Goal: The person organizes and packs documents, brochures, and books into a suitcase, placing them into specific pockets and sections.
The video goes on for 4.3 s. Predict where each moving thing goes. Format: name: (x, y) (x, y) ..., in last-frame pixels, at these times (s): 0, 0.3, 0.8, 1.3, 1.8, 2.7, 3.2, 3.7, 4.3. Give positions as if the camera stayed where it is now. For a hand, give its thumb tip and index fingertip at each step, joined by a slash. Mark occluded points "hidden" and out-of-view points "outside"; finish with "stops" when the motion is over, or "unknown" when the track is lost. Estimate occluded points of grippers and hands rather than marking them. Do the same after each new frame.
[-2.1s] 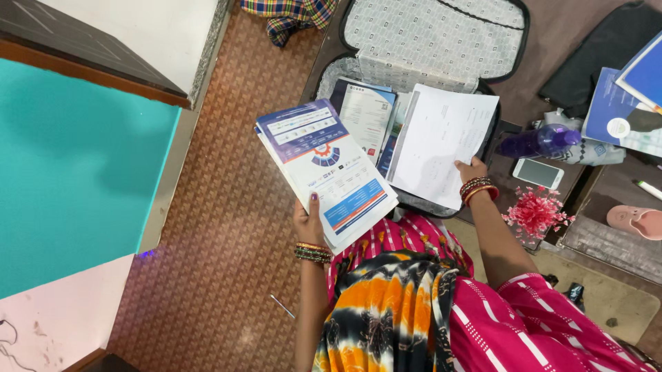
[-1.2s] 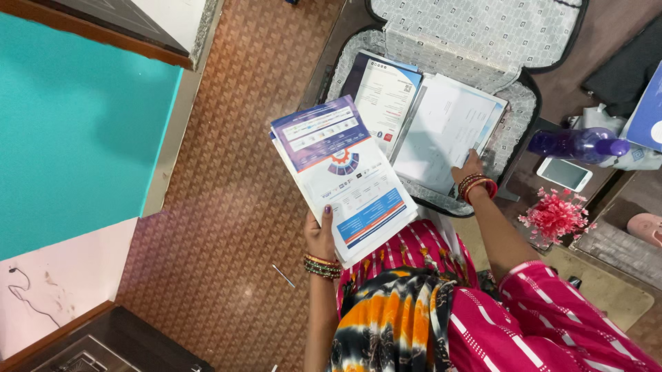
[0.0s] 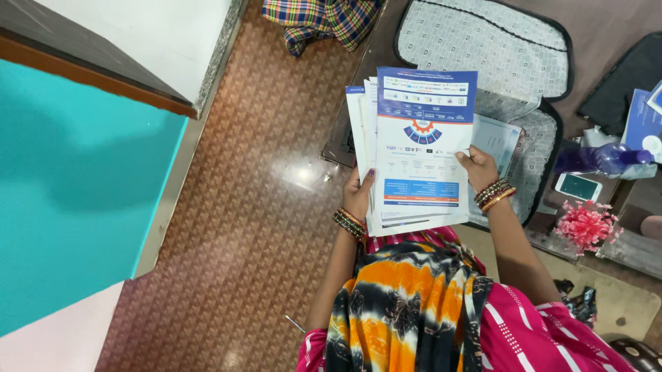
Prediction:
blue and orange infographic leaflet: (424, 143) (435, 129) (414, 123) (410, 116) hidden hidden hidden hidden hidden
printed form sheets: (372, 155) (360, 128) (355, 84) (355, 82) (416, 85) (414, 101) (402, 100) (406, 51) (406, 51)
navy Lexicon institute brochure: hidden (312, 96) (297, 80) (303, 78) (372, 82) (329, 113) (333, 110) (395, 112) (409, 123)
left hand: (372, 173)/(375, 164) (333, 153)/(335, 146) (314, 134)/(315, 132) (317, 132)/(319, 129) (367, 112)/(373, 110) (302, 136)/(306, 136) (306, 130)/(310, 131) (359, 125)/(363, 127) (378, 131)/(379, 130)
right hand: (456, 156)/(451, 148) (459, 146)/(456, 145) (436, 131)/(435, 131) (424, 135)/(448, 114) (424, 141)/(422, 133) (425, 136)/(428, 134) (406, 151)/(429, 132) (428, 153)/(412, 150) (439, 159)/(435, 156)

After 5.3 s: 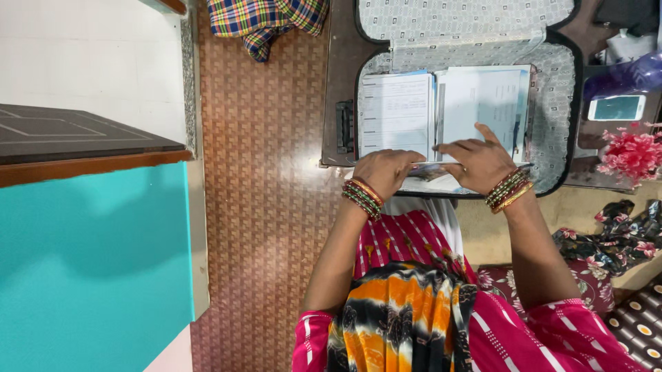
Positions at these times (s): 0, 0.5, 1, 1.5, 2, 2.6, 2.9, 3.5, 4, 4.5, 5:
navy Lexicon institute brochure: (440, 173) (392, 130) (420, 143) (442, 116) (403, 115) (384, 115) stops
left hand: (411, 166)/(423, 158) (420, 166)/(415, 154) (384, 152)/(390, 142) (395, 175)/(383, 162) (377, 194)/(376, 185) (381, 195)/(380, 187) (391, 205)/(392, 192) (462, 253)/(466, 245) (603, 333)/(607, 327) outside outside
right hand: (448, 163)/(442, 143) (422, 184)/(411, 156) (461, 157)/(454, 139) (466, 140)/(470, 129) (428, 132)/(429, 127) (431, 146)/(435, 117) (436, 190)/(429, 177) (552, 301)/(550, 284) outside outside outside

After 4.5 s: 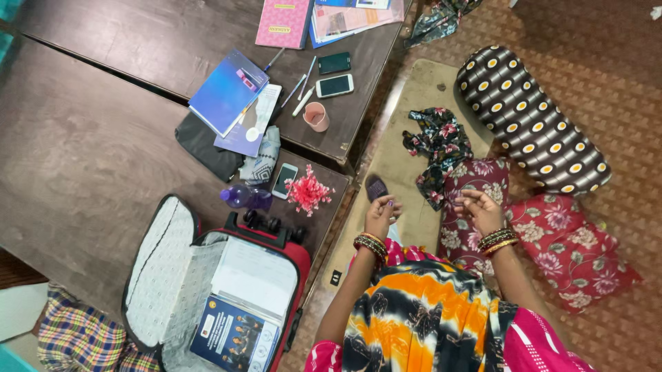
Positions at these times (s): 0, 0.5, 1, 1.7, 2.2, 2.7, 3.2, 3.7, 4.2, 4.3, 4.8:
MBA lighthouse brochure: (346, 3) (346, 3) (346, 3) (346, 3) outside (348, 15) (357, 40) (356, 40) (352, 48) (348, 50) (344, 27)
left hand: (390, 203)/(393, 198) (368, 102)/(372, 97) (367, 52)/(367, 53) (370, 33)/(364, 40) (369, 33)/(360, 39) (364, 30)/(358, 41) (366, 54)/(370, 58) (365, 53)/(369, 58) (362, 51)/(366, 55) (362, 51)/(365, 55) (366, 30)/(365, 33)
right hand: (467, 200)/(463, 193) (433, 103)/(430, 96) (415, 21)/(410, 18) (373, 17)/(362, 1) (369, 29)/(360, 17) (373, 31)/(368, 31) (366, 9)/outside outside (379, 26)/(366, 28) (378, 32)/(365, 32) (384, 9)/outside

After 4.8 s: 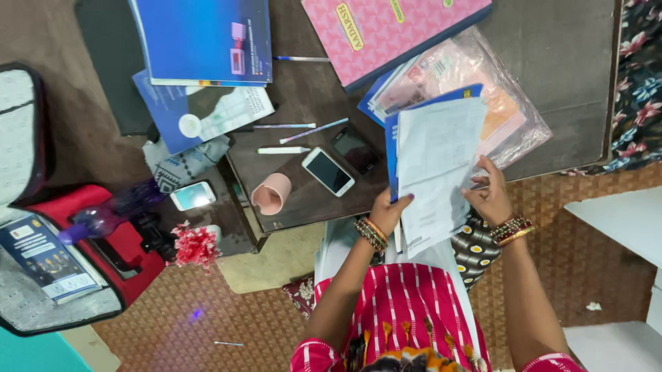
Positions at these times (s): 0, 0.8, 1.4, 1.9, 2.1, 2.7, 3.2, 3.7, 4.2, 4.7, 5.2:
MBA lighthouse brochure: (394, 155) (199, 206) (251, 229) (279, 310) (273, 337) outside (166, 369) outside (32, 315) (49, 279) (107, 279)
white admissions form: (439, 170) outside outside outside outside outside outside outside outside outside (19, 330)
left hand: (409, 195)/(409, 184) outside/(146, 348) outside outside outside outside outside outside outside outside outside/(2, 350)
right hand: (465, 193)/(482, 159) outside/(299, 354) outside outside outside outside outside outside outside (9, 356)/(14, 343) (57, 309)/(65, 297)

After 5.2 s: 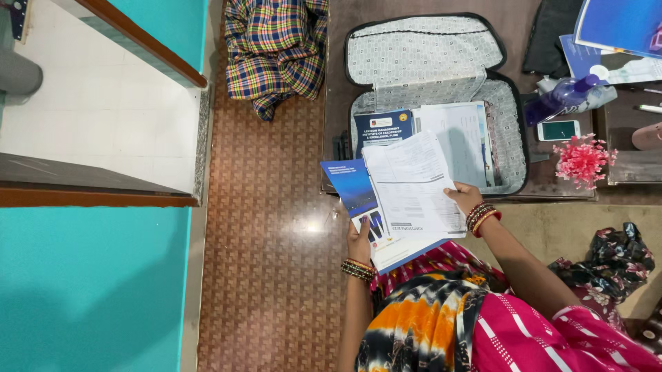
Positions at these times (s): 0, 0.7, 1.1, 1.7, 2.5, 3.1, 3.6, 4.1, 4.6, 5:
MBA lighthouse brochure: (367, 212) (320, 145) (326, 133) (369, 123) (370, 111) (381, 117) stops
white admissions form: (412, 191) (386, 111) (366, 107) (363, 79) hidden hidden hidden hidden hidden hidden
left hand: (366, 216)/(366, 209) (316, 171)/(317, 168) (318, 160)/(320, 160) (354, 140)/(354, 137) (354, 155)/(341, 155) (359, 154)/(349, 152) (360, 204)/(360, 192) (397, 236)/(402, 225) (562, 362)/(563, 352) (626, 368)/(627, 361)
right hand: (443, 189)/(442, 184) (406, 118)/(409, 116) (379, 124)/(385, 119) (397, 130)/(390, 134) (390, 121)/(394, 112) (389, 137)/(388, 124) (454, 204)/(450, 191) (497, 309)/(495, 296) outside outside

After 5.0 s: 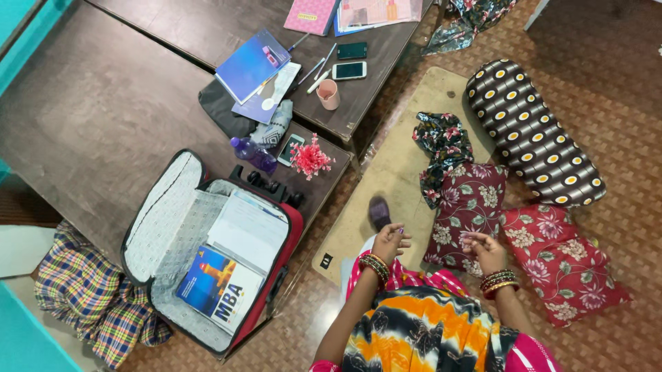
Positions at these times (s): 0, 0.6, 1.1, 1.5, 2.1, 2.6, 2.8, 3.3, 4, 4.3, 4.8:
translucent pink plastic folder: (381, 10) (381, 10) (381, 10) (381, 10) (381, 10) (379, 8) (383, 16) (384, 19) (400, 13) outside outside
left hand: (400, 231)/(402, 225) (399, 106)/(400, 105) (402, 54)/(404, 54) (400, 24)/(401, 24) (399, 5)/(399, 9) (396, 29)/(389, 35) (395, 34)/(381, 44) (396, 33)/(380, 45) (399, 22)/(389, 35) (396, 30)/(383, 42) (394, 29)/(380, 44)
right hand: (473, 238)/(467, 230) (463, 112)/(460, 107) (468, 39)/(463, 35) outside outside outside (397, 4)/outside (397, 13)/(390, 4) outside outside (392, 19)/(381, 14)

